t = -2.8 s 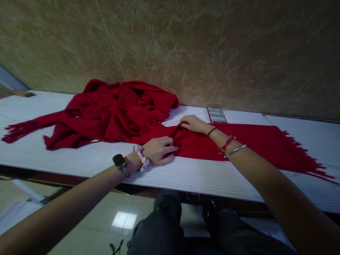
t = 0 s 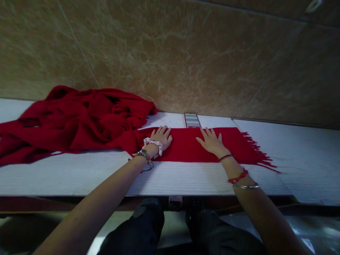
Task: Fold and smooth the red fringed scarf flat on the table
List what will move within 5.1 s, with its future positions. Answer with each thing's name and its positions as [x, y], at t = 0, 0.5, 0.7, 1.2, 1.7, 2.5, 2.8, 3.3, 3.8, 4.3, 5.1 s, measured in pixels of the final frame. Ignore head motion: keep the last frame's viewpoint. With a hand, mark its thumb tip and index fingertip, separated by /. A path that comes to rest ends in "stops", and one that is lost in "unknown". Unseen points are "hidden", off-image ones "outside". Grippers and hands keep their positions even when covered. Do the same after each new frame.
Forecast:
red fringed scarf: [173, 144] [174, 144] [175, 143] [175, 149] [176, 146] [175, 146] [176, 147] [170, 145] [165, 143] stops
left hand: [170, 135]/[170, 129] [171, 136]/[170, 129] [171, 135]/[170, 129] [180, 141]/[178, 133] [191, 143]/[187, 134] [189, 142]/[186, 134] [188, 142]/[186, 134] [147, 139]/[150, 130] [104, 112]/[114, 109] [124, 145]/[130, 132] [131, 133]/[146, 125]
right hand: [196, 137]/[200, 130] [221, 134]/[222, 128] [210, 136]/[209, 129] [225, 139]/[223, 132] [232, 139]/[230, 132] [251, 137]/[248, 132] [223, 149]/[218, 138] [196, 156]/[190, 146] stops

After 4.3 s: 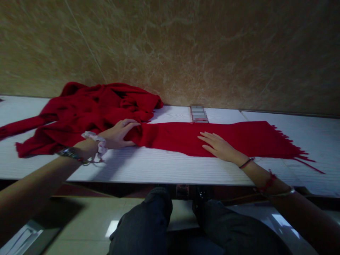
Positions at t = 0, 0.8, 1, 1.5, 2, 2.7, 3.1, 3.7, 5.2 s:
red fringed scarf: [173, 137] [173, 135] [178, 135] [184, 133] [185, 132] [181, 134] [180, 134] [179, 131] [174, 136]
left hand: [133, 138]/[138, 126] [139, 126]/[152, 118] [162, 142]/[174, 134] [176, 137]/[181, 135] [180, 137]/[186, 131] [171, 140]/[174, 139] [157, 131]/[160, 128] [163, 131]/[171, 124] [141, 132]/[151, 129]
right hand: [202, 146]/[197, 137] [202, 146]/[197, 138] [202, 146]/[197, 138] [207, 150]/[194, 134] [201, 144]/[196, 141] [205, 147]/[193, 142] [202, 147]/[193, 145] [203, 144]/[196, 143] [202, 151]/[192, 146]

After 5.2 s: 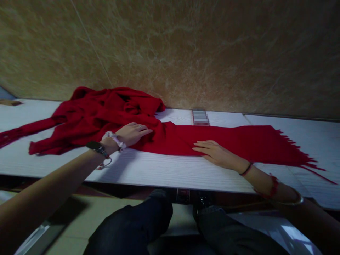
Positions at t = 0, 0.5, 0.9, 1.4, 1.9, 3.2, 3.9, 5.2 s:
left hand: [142, 134]/[153, 132] [122, 140]/[134, 139] [118, 141]/[130, 141] [173, 148]/[178, 140] [171, 152]/[176, 141] [167, 155]/[171, 148] [167, 154]/[170, 151] [154, 149]/[166, 147]
right hand: [202, 155]/[192, 150] [203, 154]/[193, 149] [204, 156]/[193, 152] [201, 161]/[191, 156] [201, 160]/[193, 157] [185, 155]/[180, 154] [183, 157]/[178, 157] [181, 152]/[171, 148]

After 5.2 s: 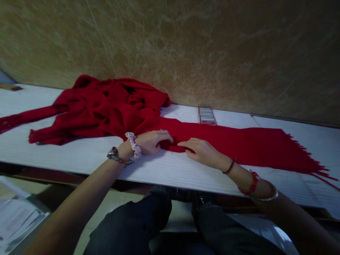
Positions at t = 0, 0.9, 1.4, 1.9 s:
left hand: [158, 145]/[172, 144] [163, 142]/[167, 142] [144, 142]/[150, 141] [141, 139]/[146, 140]
right hand: [187, 151]/[177, 146] [182, 149]/[173, 144] [179, 155]/[174, 148] [183, 149]/[179, 149]

